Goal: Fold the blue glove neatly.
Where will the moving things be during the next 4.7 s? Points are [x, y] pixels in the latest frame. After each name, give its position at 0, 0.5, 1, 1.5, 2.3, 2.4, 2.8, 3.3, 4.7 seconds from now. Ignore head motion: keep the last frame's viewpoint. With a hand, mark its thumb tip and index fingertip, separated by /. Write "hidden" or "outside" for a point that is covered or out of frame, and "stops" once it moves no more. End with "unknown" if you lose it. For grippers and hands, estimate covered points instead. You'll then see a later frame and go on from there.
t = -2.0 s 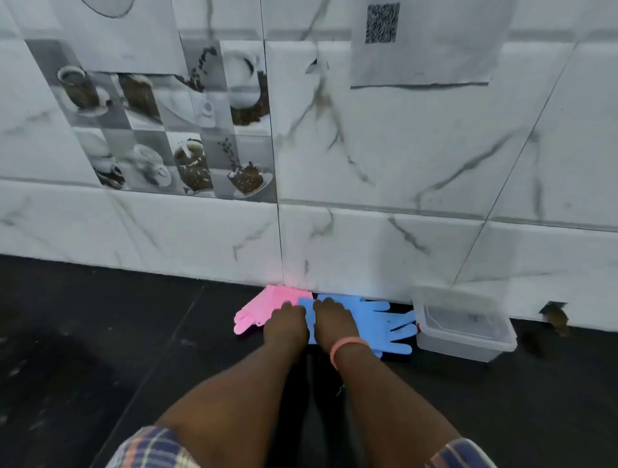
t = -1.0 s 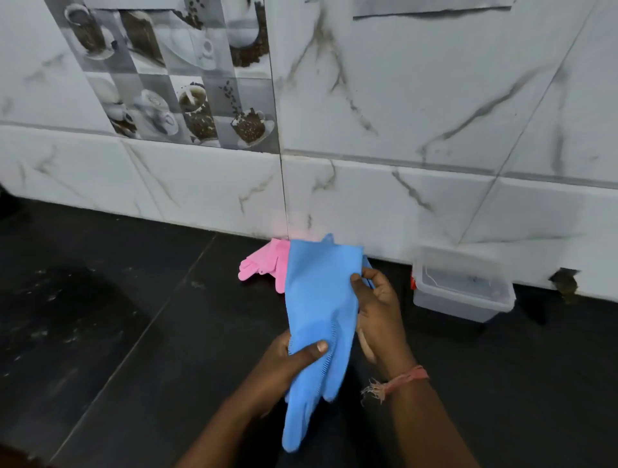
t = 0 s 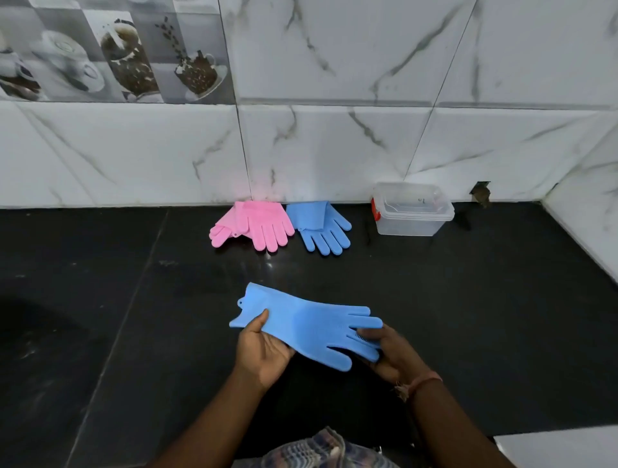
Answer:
blue rubber glove: [305, 325] [320, 324] [317, 310] [317, 310] [317, 310] [317, 310] [317, 310] [317, 310] hidden
blue rubber glove: [319, 226] [319, 226] [319, 226] [319, 226] [311, 215] [313, 221] [343, 249] [325, 326] [326, 319]
left hand: [275, 311]/[288, 302] [259, 338]/[249, 325] [310, 321]/[308, 297] [289, 316]/[282, 293] [287, 279]/[276, 267] [292, 262]/[288, 270] [310, 255]/[323, 258] [286, 320]/[290, 315] [263, 311]/[266, 307]
right hand: [356, 331]/[347, 323] [373, 307]/[382, 296] [330, 319]/[339, 293] [337, 315]/[351, 291] [325, 227]/[322, 228] [326, 209]/[323, 212] [397, 239]/[397, 223] [355, 314]/[347, 314] [380, 308]/[387, 302]

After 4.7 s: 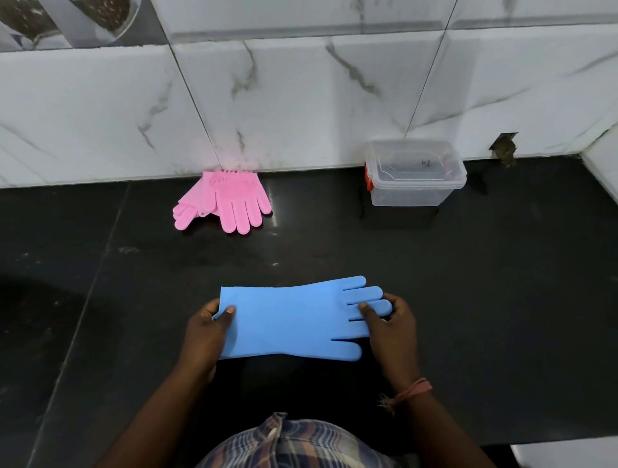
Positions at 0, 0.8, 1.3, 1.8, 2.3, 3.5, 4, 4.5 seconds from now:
left hand: [232, 306]/[236, 300] [231, 305]/[233, 305] [216, 314]/[221, 303] [222, 321]/[217, 327] [288, 319]/[282, 285] [242, 306]/[231, 308] [237, 315]/[237, 313] [243, 292]/[247, 287]
right hand: [365, 303]/[373, 295] [380, 304]/[384, 304] [382, 308]/[386, 296] [358, 301]/[365, 288] [315, 302]/[328, 276] [284, 316]/[293, 276] [283, 322]/[291, 285] [342, 303]/[345, 286]

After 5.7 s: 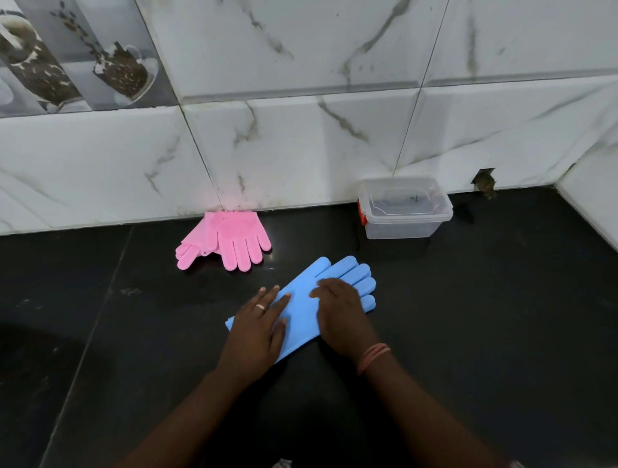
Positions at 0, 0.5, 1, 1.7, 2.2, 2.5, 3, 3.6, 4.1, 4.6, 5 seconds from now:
blue rubber glove: [299, 313] [312, 308] [325, 309] [314, 302] [298, 307] [297, 310] [314, 307] [309, 306] [313, 306] [307, 306] [292, 314]
left hand: [281, 319]/[286, 295] [301, 297]/[300, 279] [348, 256]/[350, 260] [351, 259]/[349, 264] [357, 288]/[351, 278] [359, 300]/[349, 276] [315, 279]/[307, 265] [318, 284]/[307, 267] [238, 323]/[221, 311] [236, 318]/[227, 318] [236, 313]/[235, 314]
right hand: [323, 309]/[315, 295] [362, 275]/[373, 264] [374, 272]/[374, 274] [372, 274]/[373, 271] [380, 285]/[378, 284] [375, 283]/[375, 284] [333, 261]/[335, 256] [332, 262]/[334, 264] [290, 300]/[280, 283] [286, 298]/[274, 283] [285, 289]/[284, 290]

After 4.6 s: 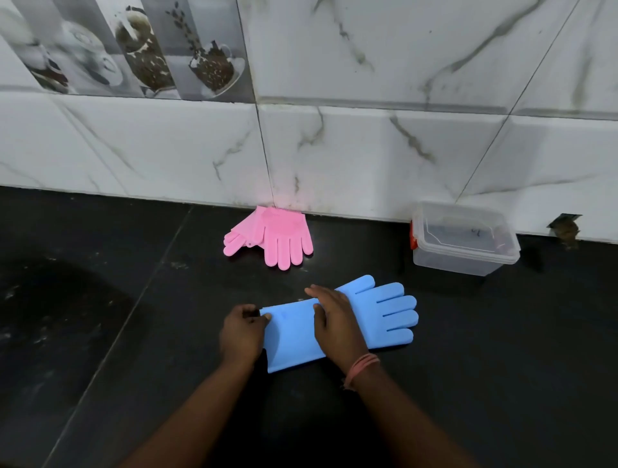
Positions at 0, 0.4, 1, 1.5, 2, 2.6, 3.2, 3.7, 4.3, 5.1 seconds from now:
blue rubber glove: hidden hidden hidden hidden hidden hidden [363, 324] [365, 319] [377, 319] [408, 330]
blue rubber glove: [338, 320] [322, 325] [333, 322] [333, 322] [342, 321] [343, 321] [395, 298] [394, 300] [409, 289] hidden
left hand: [267, 314]/[259, 311] [268, 309]/[267, 310] [276, 308]/[270, 304] [272, 303]/[276, 323] [275, 301]/[268, 309] [284, 317]/[269, 313] [377, 269]/[370, 279] [359, 293]/[353, 278] [385, 301]/[375, 297] [367, 271]/[384, 292]
right hand: [319, 307]/[310, 289] [319, 297]/[318, 298] [368, 279]/[370, 284] [366, 280]/[370, 275] [312, 320]/[309, 314] [317, 313]/[320, 285] [373, 314]/[385, 297] [392, 317]/[393, 318] [407, 294]/[402, 327] [443, 316]/[426, 296]

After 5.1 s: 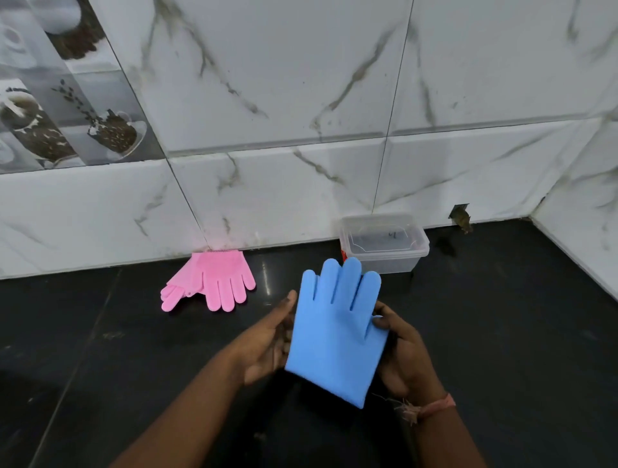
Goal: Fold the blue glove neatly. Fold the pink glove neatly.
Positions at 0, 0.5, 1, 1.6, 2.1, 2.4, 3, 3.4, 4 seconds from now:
blue rubber glove: [336, 338] [374, 355] [389, 324] stops
pink rubber glove: [225, 277] [225, 277] [225, 277] [225, 272] [209, 255] [235, 337] [294, 329] [300, 329] [292, 363]
left hand: [298, 293]/[320, 308] [355, 328]/[361, 331] [372, 307]/[361, 309] [234, 297]/[213, 290] [179, 284]/[197, 288] [164, 322]/[223, 312] [212, 383]/[223, 387] [252, 364]/[240, 348] [274, 417]/[256, 435]
right hand: [370, 317]/[355, 303] [383, 331]/[387, 325] [396, 302]/[421, 299] [249, 307]/[246, 284] [219, 232]/[204, 236] [267, 319]/[261, 331] [316, 275]/[323, 261] [307, 350]/[332, 333] [308, 382]/[312, 343]

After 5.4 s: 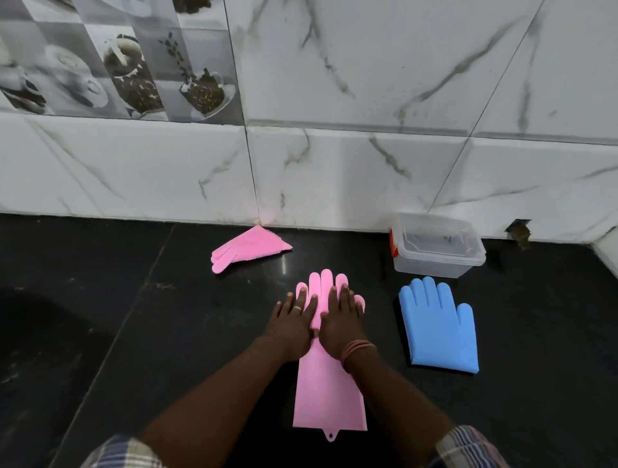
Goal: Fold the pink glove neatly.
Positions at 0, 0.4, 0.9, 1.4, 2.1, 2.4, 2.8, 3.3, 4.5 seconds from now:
pink rubber glove: [249, 247] [249, 247] [267, 243] [298, 300] [327, 357] [335, 352] [323, 384] [335, 360] [329, 352]
left hand: [316, 327]/[314, 290] [278, 272]/[278, 258] [249, 247]/[251, 249] [295, 286]/[303, 303] [310, 330]/[313, 332] [309, 334]/[309, 329] [299, 345]/[309, 342] [320, 315]/[320, 306] [303, 318]/[288, 299]
right hand: [319, 315]/[334, 284] [307, 287]/[313, 279] [311, 275]/[316, 264] [324, 293]/[316, 286] [353, 313]/[333, 319] [355, 331]/[349, 313] [340, 334]/[345, 323] [344, 314]/[348, 305] [344, 318]/[371, 297]

